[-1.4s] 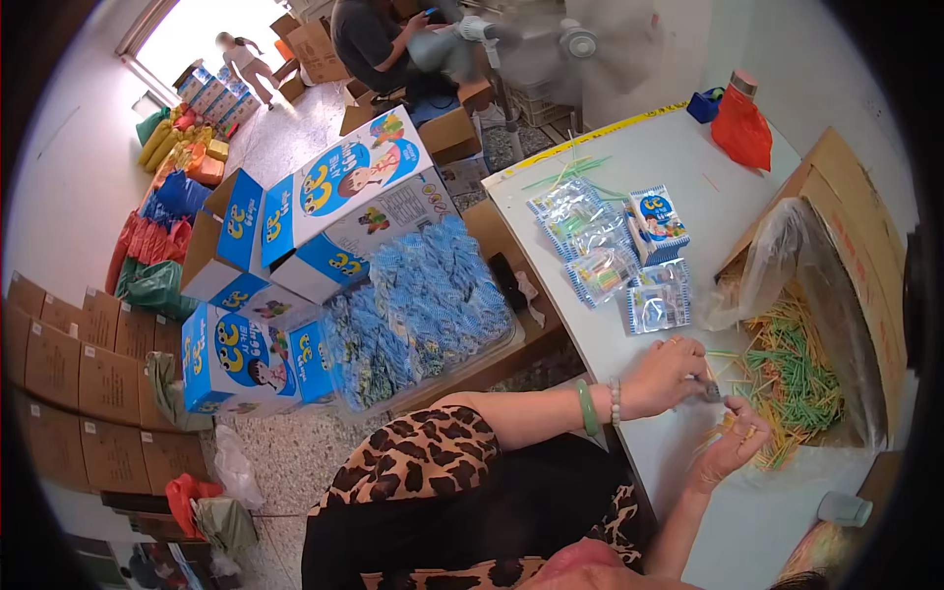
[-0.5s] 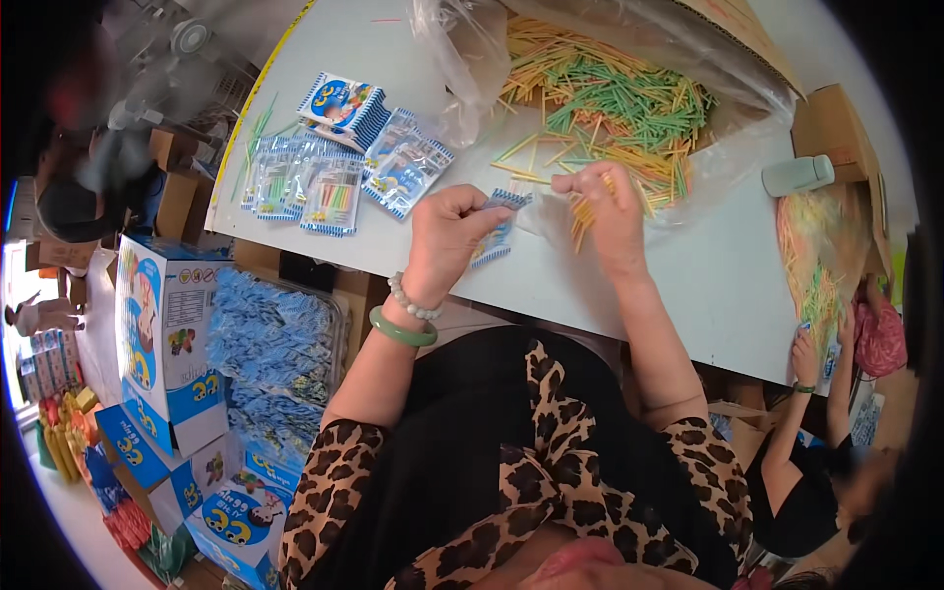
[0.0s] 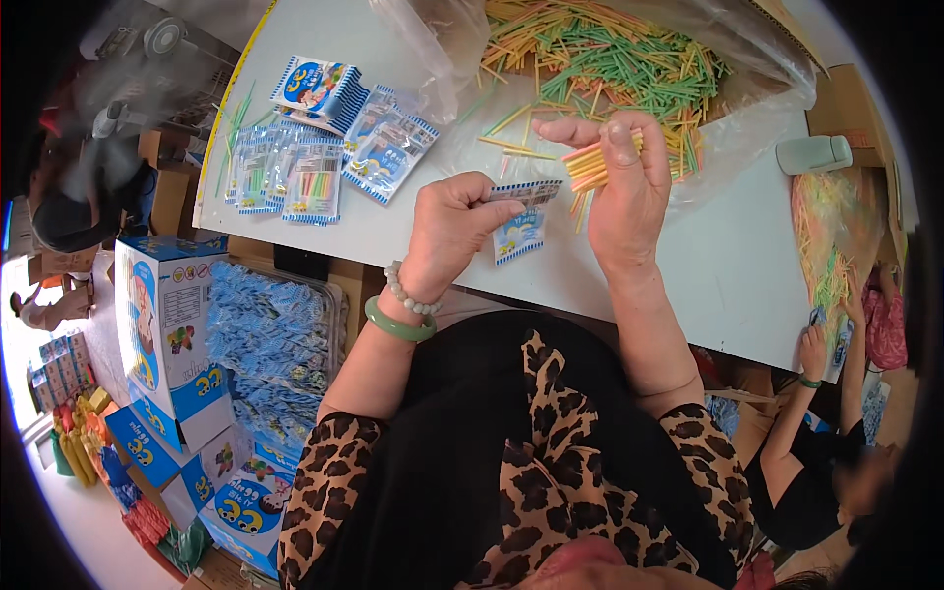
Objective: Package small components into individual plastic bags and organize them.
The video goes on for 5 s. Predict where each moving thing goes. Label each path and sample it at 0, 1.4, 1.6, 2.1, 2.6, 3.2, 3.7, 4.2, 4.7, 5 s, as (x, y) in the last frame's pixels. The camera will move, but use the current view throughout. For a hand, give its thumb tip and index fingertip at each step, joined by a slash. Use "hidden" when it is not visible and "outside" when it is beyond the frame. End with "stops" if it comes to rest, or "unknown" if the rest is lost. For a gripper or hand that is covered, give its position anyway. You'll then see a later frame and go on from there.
small blue-and-clear plastic bag: (521, 218) (542, 225) (539, 225) (539, 227) (549, 212) (537, 169) (525, 192) (267, 161) (298, 194) (298, 194)
bundle of yellow and orange sticks: (599, 162) (575, 193) (572, 197) (575, 198) (577, 183) hidden hidden hidden hidden hidden
left hand: (514, 210)/(494, 220) (548, 231)/(534, 233) (546, 236)/(537, 233) (546, 232)/(535, 230) (557, 210)/(562, 197) (525, 162)/(542, 143) (520, 194)/(519, 188) (296, 158)/(292, 158) (392, 155)/(365, 129) (384, 147)/(370, 148)
right hand: (618, 123)/(596, 131) (585, 177)/(583, 166) (583, 175)/(582, 173) (594, 171)/(585, 176) (554, 178)/(547, 173) (559, 182)/(561, 187) (521, 215)/(514, 212) (500, 243)/(495, 233) (664, 184)/(656, 165) (643, 142)/(638, 117)

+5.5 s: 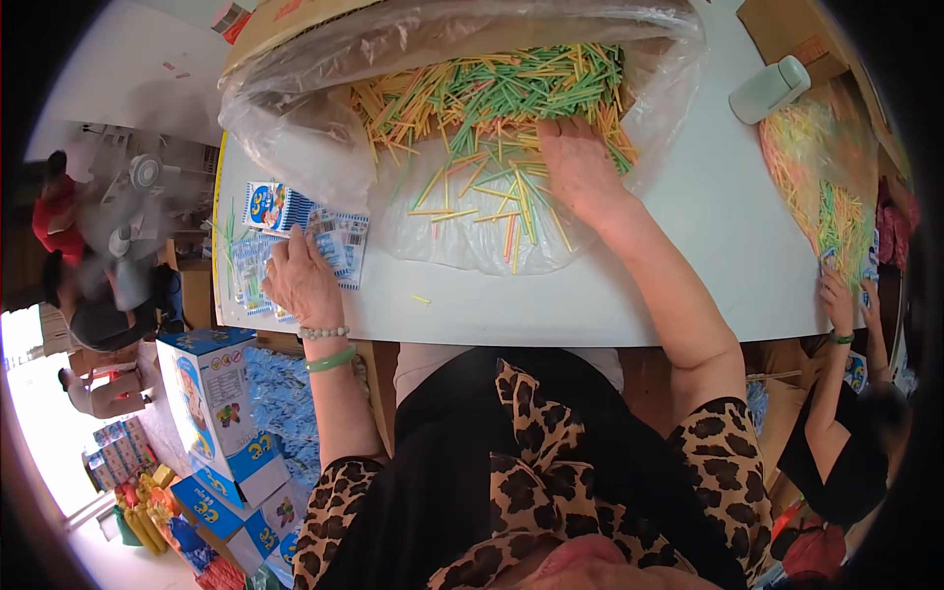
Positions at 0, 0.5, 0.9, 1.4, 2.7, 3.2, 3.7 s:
small blue-and-clear plastic bag: hidden (310, 263) (413, 278) (398, 279) (467, 243) (480, 258) (398, 294)
bundle of yellow, green and pink sticks: hidden (560, 129) (535, 140) (506, 213) (508, 200) hidden hidden
left hand: (308, 237)/(299, 231) (295, 267)/(299, 270) (411, 271)/(407, 260) (390, 276)/(391, 259) (461, 248)/(461, 232) (454, 248)/(463, 245) (421, 322)/(421, 313)
right hand: (559, 154)/(549, 130) (567, 149)/(556, 130) (525, 156)/(519, 145) (493, 221)/(490, 215) (495, 207)/(486, 194) (505, 227)/(505, 223) (503, 208)/(502, 203)

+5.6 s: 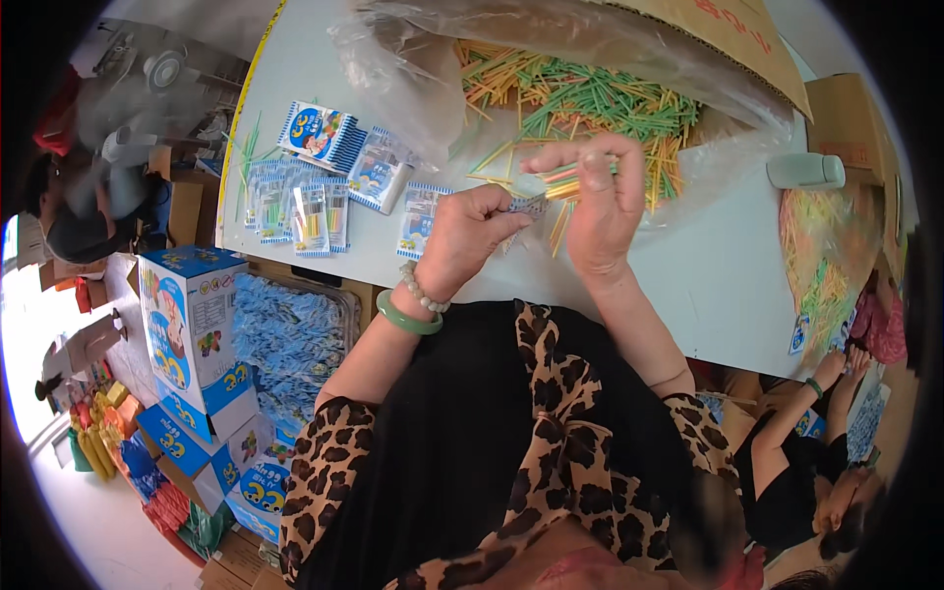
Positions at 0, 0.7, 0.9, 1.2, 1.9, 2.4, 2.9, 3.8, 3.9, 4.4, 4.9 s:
small blue-and-clear plastic bag: (524, 211) (524, 216) (525, 221) (515, 223) (511, 202) (521, 190) (381, 199) (304, 214) stops
small blue-and-clear plastic bag: (422, 218) (422, 218) (422, 218) (422, 218) (422, 218) (422, 218) (422, 218) (422, 218) (428, 224) (506, 253) (554, 275)
bundle of yellow, green and pink sticks: (572, 178) (560, 196) (557, 195) (549, 201) hidden hidden hidden hidden hidden hidden hidden
left hand: (525, 221)/(504, 226) (525, 226)/(516, 229) (522, 231)/(515, 231) (523, 226)/(517, 229) (510, 206)/(513, 205) (504, 192)/(513, 181) (417, 203)/(410, 201) (437, 242)/(410, 225) (436, 244)/(410, 229) (484, 260)/(479, 251) (535, 273)/(531, 267)
right hand: (578, 154)/(570, 156) (579, 165)/(568, 170) (578, 158)/(564, 166) (564, 168)/(555, 178) (521, 197)/(514, 180) (532, 201)/(528, 186) (508, 227)/(505, 226) (581, 229)/(568, 218) (571, 233)/(556, 223) (589, 204)/(588, 190) (573, 212)/(602, 158)

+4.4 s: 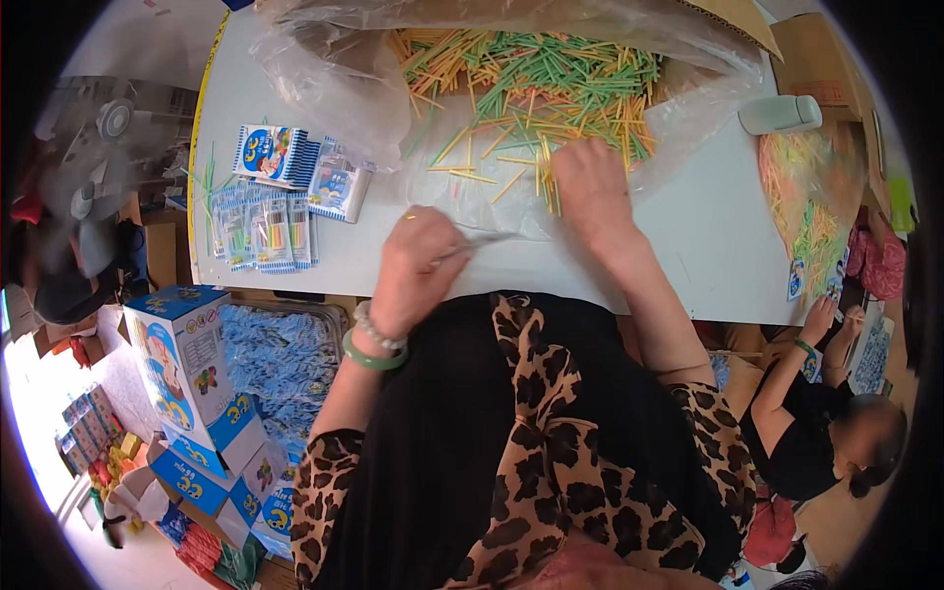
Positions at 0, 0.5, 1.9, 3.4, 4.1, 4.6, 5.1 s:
small blue-and-clear plastic bag: (479, 242) (534, 255) (536, 252) (513, 202) (508, 169) (482, 166) (481, 205)
bundle of mostly yellow sticks: hidden hidden (572, 123) (496, 173) hidden hidden hidden
left hand: (458, 253)/(451, 244) (514, 257)/(509, 252) (517, 261)/(512, 255) (494, 223)/(504, 193) (501, 196)/(509, 176) (477, 166)/(481, 175) (482, 194)/(475, 196)
right hand: (560, 178)/(557, 163) (545, 188)/(567, 128) (561, 124)/(568, 115) (496, 195)/(492, 166) (523, 170)/(525, 161) (523, 154)/(513, 149) (506, 195)/(498, 175)

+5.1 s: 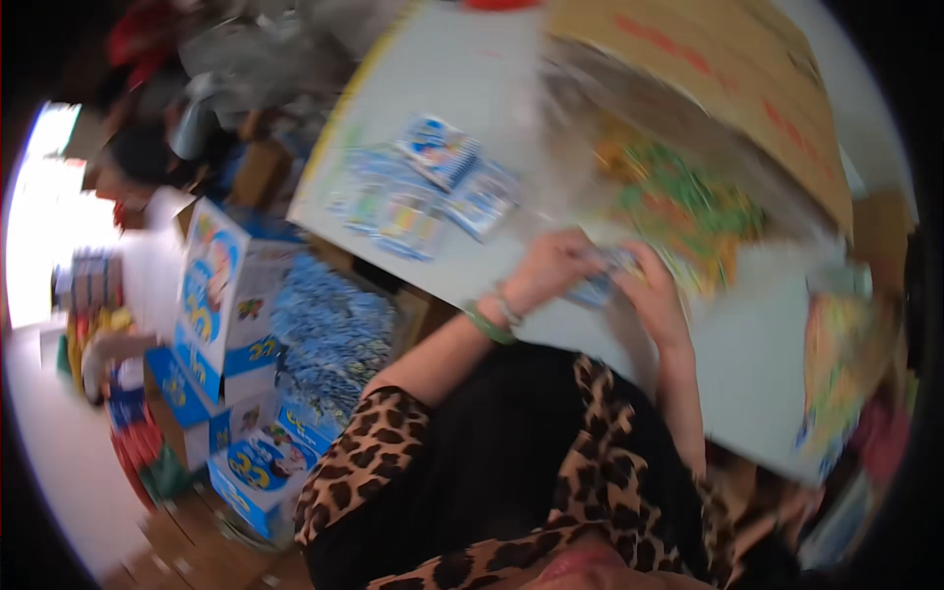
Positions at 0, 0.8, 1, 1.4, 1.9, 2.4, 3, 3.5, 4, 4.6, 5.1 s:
small blue-and-clear plastic bag: (599, 276) (592, 286) (579, 281) (585, 286) (602, 286) (601, 290) (604, 287) (598, 278) (589, 272) (609, 273) (395, 199)
left hand: (596, 267)/(589, 266) (596, 274)/(588, 273) (578, 273)/(568, 274) (583, 282)/(570, 276) (608, 291)/(594, 288) (609, 293)/(595, 289) (607, 290)/(606, 284) (599, 265)/(611, 261) (584, 255)/(600, 256) (599, 275)/(604, 266) (419, 207)/(417, 197)
right hand: (615, 276)/(614, 257) (607, 267)/(605, 272) (615, 265)/(612, 266) (627, 269)/(626, 272) (648, 249)/(644, 248) (644, 258)/(644, 258) (637, 253)/(620, 260) (623, 274)/(611, 246) (606, 284)/(602, 267) (614, 281)/(607, 269) (593, 287)/(592, 283)

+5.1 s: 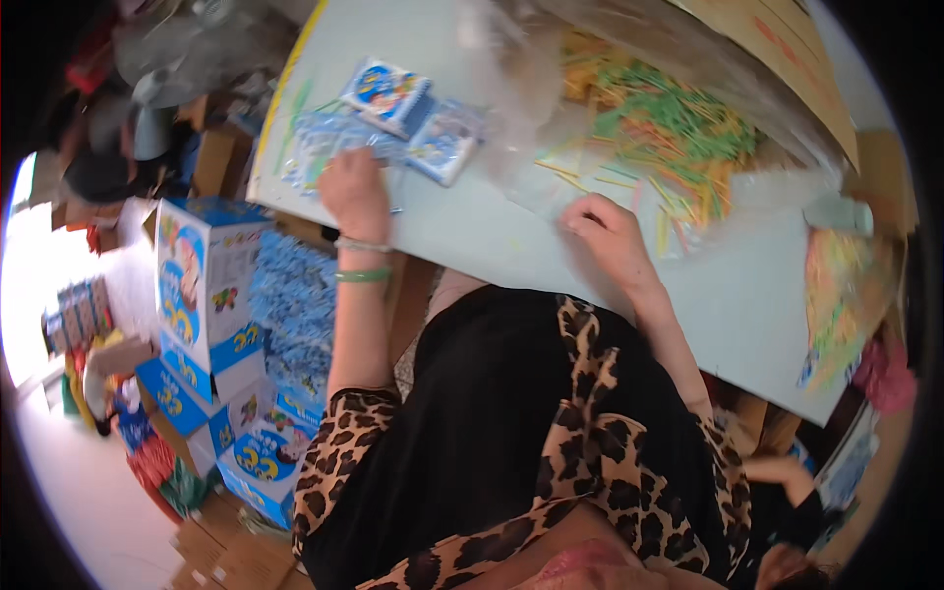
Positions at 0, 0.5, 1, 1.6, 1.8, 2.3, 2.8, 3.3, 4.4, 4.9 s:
small blue-and-clear plastic bag: (348, 159) (373, 174) (373, 174) (373, 174) (374, 172) (384, 180) (381, 176) (376, 179) (367, 214) hidden
bunch of filled blue plastic bags: (336, 152) (336, 152) (336, 152) (352, 157) (353, 158) (361, 168) (369, 165) (363, 166) (357, 195) (367, 217)
left hand: (375, 162)/(371, 152) (438, 163)/(427, 156) (464, 153)/(435, 139) (322, 145)/(300, 162) (332, 146)/(311, 157) (340, 141)/(311, 152) (343, 137)/(334, 150) (346, 143)/(326, 140) (364, 209)/(338, 167) (380, 255)/(340, 173)
right hand: (576, 224)/(574, 220) (638, 209)/(638, 204) (614, 219)/(614, 212) (412, 210)/(414, 214) (388, 187)/(397, 200) (390, 189)/(409, 195) (385, 193)/(408, 194) (390, 192)/(409, 191) (389, 225)/(405, 187) (405, 251)/(396, 189)

